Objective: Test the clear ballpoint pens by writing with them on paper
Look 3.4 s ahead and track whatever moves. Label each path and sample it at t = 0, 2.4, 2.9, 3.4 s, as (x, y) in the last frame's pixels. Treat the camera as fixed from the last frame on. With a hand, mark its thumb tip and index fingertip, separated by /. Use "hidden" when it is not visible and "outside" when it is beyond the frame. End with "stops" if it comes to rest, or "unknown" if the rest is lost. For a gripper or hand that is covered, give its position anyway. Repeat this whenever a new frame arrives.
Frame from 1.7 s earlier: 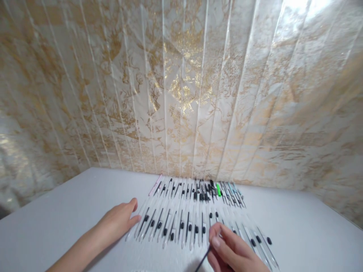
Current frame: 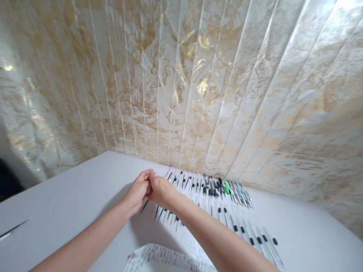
left hand: (154, 183)/(155, 171) (149, 186)/(150, 182) (152, 188)/(153, 183) outside/(234, 259)

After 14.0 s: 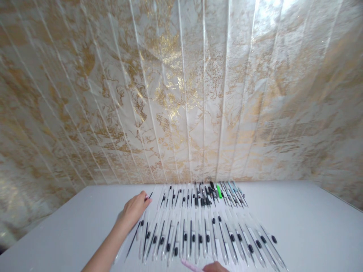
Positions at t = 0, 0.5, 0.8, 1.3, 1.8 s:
left hand: (151, 200)/(147, 200) (151, 201)/(147, 200) (152, 200)/(148, 201) (150, 196)/(148, 195) (152, 195)/(151, 193)

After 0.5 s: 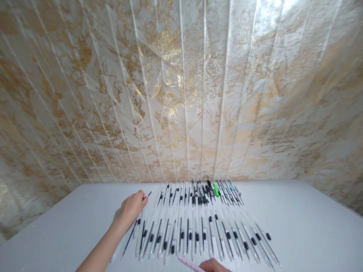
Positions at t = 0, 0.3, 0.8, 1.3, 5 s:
left hand: (148, 199)/(144, 199) (149, 198)/(145, 199) (147, 194)/(145, 193) (149, 194)/(148, 192) (129, 235)/(136, 233)

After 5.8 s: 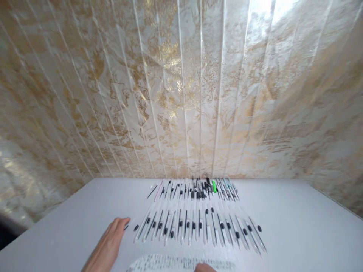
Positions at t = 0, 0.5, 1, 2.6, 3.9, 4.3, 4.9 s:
clear ballpoint pen with black refill: (125, 229) hidden hidden (212, 259) hidden (216, 263) (215, 256)
small black pen end cap: (136, 227) (136, 227) (136, 227) (136, 227) hidden hidden (204, 243)

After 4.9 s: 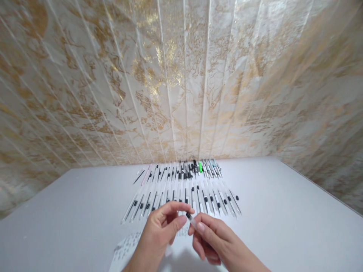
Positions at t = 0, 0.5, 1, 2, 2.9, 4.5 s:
clear ballpoint pen with black refill: (196, 226) (209, 214) (253, 202) (231, 205) (239, 219) (258, 206)
small black pen end cap: (189, 216) (204, 208) (261, 177) (256, 211) (256, 239) (278, 228)
white paper sheet with handwriting: (173, 255) (173, 255) (188, 257) (204, 262) stops
left hand: (190, 216)/(190, 211) (191, 221)/(194, 205) (201, 267)/outside (203, 268)/outside outside outside
right hand: (194, 221)/(191, 238) (207, 211)/(204, 225) (241, 193)/(228, 194) (221, 204)/(214, 204) (229, 208)/(219, 204) (258, 198)/(246, 200)

